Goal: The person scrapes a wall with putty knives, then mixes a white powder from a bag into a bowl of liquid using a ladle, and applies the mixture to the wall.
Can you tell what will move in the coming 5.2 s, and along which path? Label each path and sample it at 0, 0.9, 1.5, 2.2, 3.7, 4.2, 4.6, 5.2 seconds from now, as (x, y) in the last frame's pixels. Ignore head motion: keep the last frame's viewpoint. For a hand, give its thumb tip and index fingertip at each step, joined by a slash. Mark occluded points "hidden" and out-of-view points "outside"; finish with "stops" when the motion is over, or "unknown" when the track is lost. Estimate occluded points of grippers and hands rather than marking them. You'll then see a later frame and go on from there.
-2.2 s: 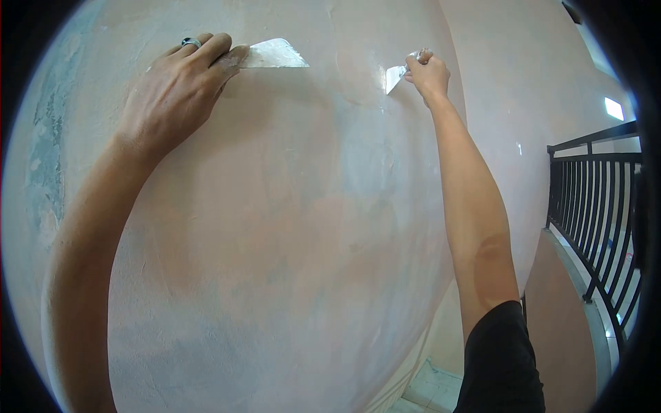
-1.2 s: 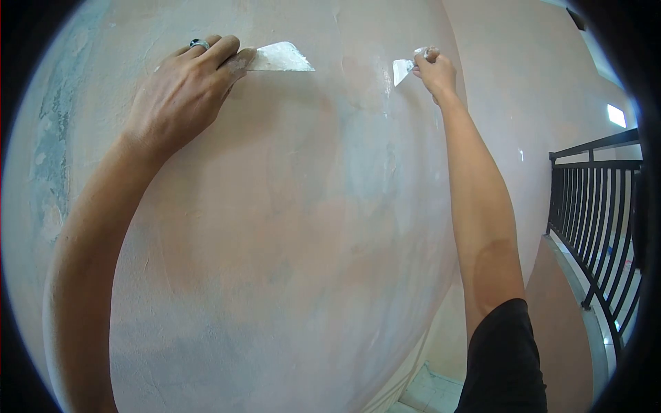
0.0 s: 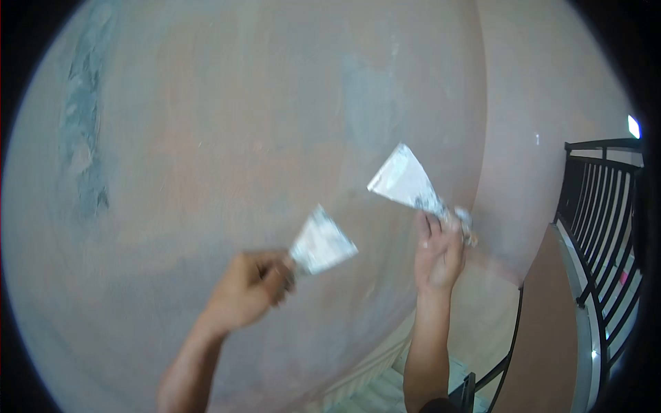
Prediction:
wide metal putty knife with plaster-caked handle: (304, 256) (308, 365) (308, 378) (307, 362) (321, 360) (301, 360) (316, 361) (291, 107)
metal putty knife with pale wooden handle: (426, 199) (367, 337) (396, 364) (385, 361) (377, 359) (380, 356) (373, 355) (457, 197)
left hand: (284, 255)/(288, 272) (298, 357)/(307, 371) (300, 378)/(303, 392) (296, 370)/(304, 376) (311, 376)/(315, 362) (299, 371)/(291, 354) (313, 373)/(309, 358) (255, 147)/(269, 104)
right hand: (455, 224)/(455, 207) (393, 357)/(404, 348) (429, 366)/(422, 374) (405, 368)/(409, 359) (398, 364)/(400, 358) (401, 361)/(404, 356) (389, 361)/(395, 355) (481, 206)/(477, 206)

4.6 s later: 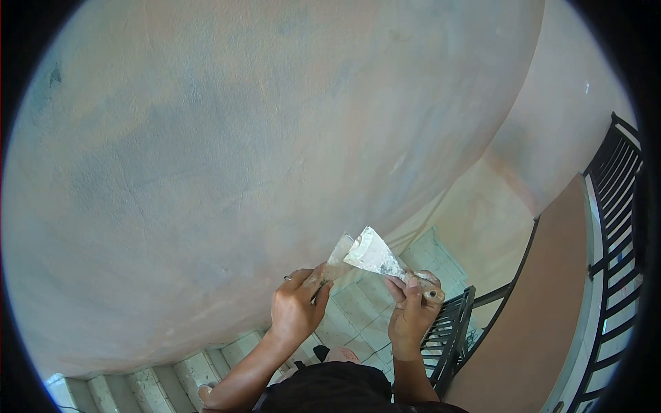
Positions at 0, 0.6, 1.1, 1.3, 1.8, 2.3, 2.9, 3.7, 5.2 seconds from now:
wide metal putty knife with plaster-caked handle: (330, 269) outside hidden hidden hidden hidden hidden hidden hidden
metal putty knife with pale wooden handle: (396, 268) (524, 100) hidden hidden hidden hidden hidden hidden hidden
left hand: (327, 285)/(323, 267) outside unknown
right hand: (413, 279)/(419, 272) (549, 124)/(543, 121) unknown

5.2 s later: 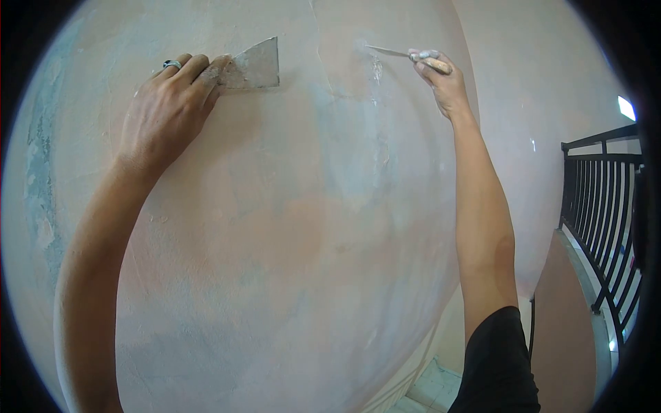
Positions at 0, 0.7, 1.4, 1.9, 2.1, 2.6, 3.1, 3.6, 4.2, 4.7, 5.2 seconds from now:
metal putty knife with pale wooden handle: (409, 56) (405, 70) (407, 85) (410, 88) (406, 93) (418, 76) (411, 67) (392, 48) (383, 40) (402, 44) (400, 59)
right hand: (417, 65)/(416, 58) (414, 79)/(411, 71) (415, 96)/(413, 89) (417, 98)/(415, 89) (413, 104)/(413, 96) (421, 78)/(425, 73) (416, 56)/(422, 59) (391, 34)/(400, 38) (382, 27)/(390, 30) (403, 35)/(411, 34) (404, 58)/(412, 55)

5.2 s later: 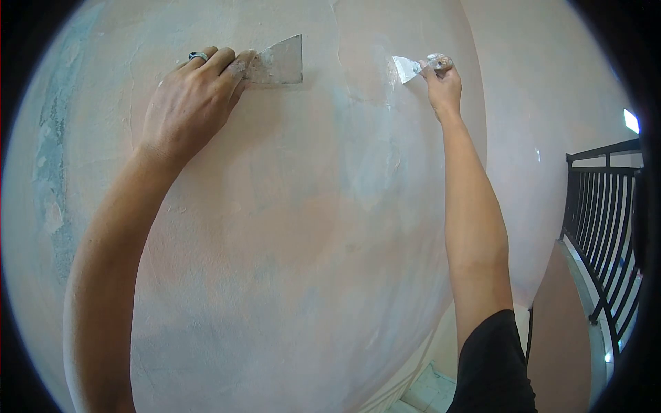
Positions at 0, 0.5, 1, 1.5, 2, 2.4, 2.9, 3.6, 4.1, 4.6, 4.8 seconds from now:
metal putty knife with pale wooden handle: (419, 66) (417, 68) (419, 77) (427, 85) (427, 97) (435, 102) (423, 91) (419, 85) (418, 82) (410, 77) (397, 75)
right hand: (423, 65)/(431, 63) (422, 68)/(425, 63) (425, 78)/(426, 74) (435, 87)/(437, 82) (435, 99)/(437, 93) (442, 94)/(447, 96) (429, 80)/(434, 83) (427, 78)/(432, 80) (426, 73)/(431, 74) (412, 74)/(420, 72) (391, 75)/(399, 68)

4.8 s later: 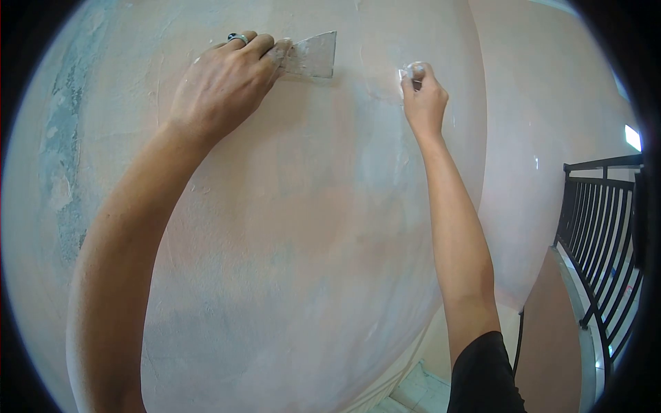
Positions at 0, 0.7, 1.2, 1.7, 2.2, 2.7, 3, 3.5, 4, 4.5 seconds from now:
wide metal putty knife with plaster-caked handle: (291, 57) (290, 58) (291, 58) (287, 56) (285, 56) (282, 57) (282, 57) (287, 59) (291, 178) outside
metal putty knife with pale wooden handle: (410, 76) (428, 84) (422, 64) (427, 52) (416, 50) (414, 51) (413, 47) (418, 107) (425, 309) outside
left hand: (273, 67)/(276, 43) (272, 67)/(275, 44) (273, 68)/(273, 45) (271, 67)/(276, 43) (269, 69)/(271, 44) (267, 69)/(270, 43) (267, 69)/(267, 47) (266, 69)/(264, 48) (260, 209)/(269, 177) outside
right hand: (405, 76)/(413, 70) (430, 81)/(436, 82) (426, 61)/(427, 61) (428, 50)/(430, 47) (421, 49)/(421, 45) (415, 50)/(416, 47) (419, 49)/(419, 45) (424, 115)/(425, 109) (444, 318)/(441, 314) outside

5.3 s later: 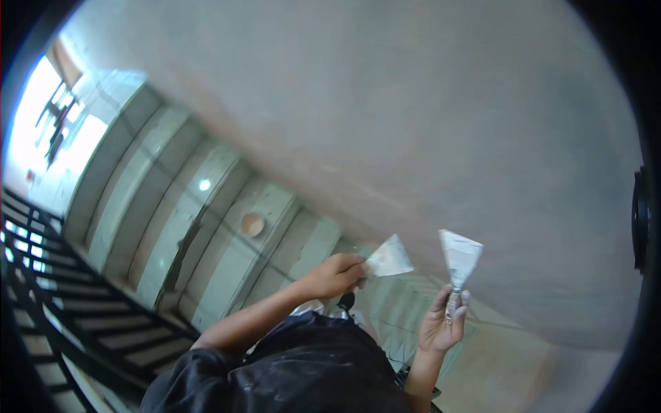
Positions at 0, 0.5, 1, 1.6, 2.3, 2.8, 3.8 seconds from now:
wide metal putty knife with plaster-caked handle: (371, 264) (328, 258) (331, 253) (330, 259) (345, 235) (367, 252) (363, 243)
metal putty knife with pale wooden handle: (456, 282) (416, 272) (385, 263) (388, 272) (420, 278) (412, 274) (402, 291)
left hand: (367, 266)/(363, 281) (327, 259)/(327, 272) (327, 250)/(324, 268) (328, 258)/(336, 257) (340, 239)/(344, 240) (361, 254)/(356, 263) (353, 249)/(357, 247)
right hand: (462, 311)/(462, 291) (422, 295)/(408, 264) (387, 274)/(389, 258) (393, 280)/(393, 270) (432, 289)/(418, 275) (415, 289)/(415, 273) (406, 305)/(409, 288)

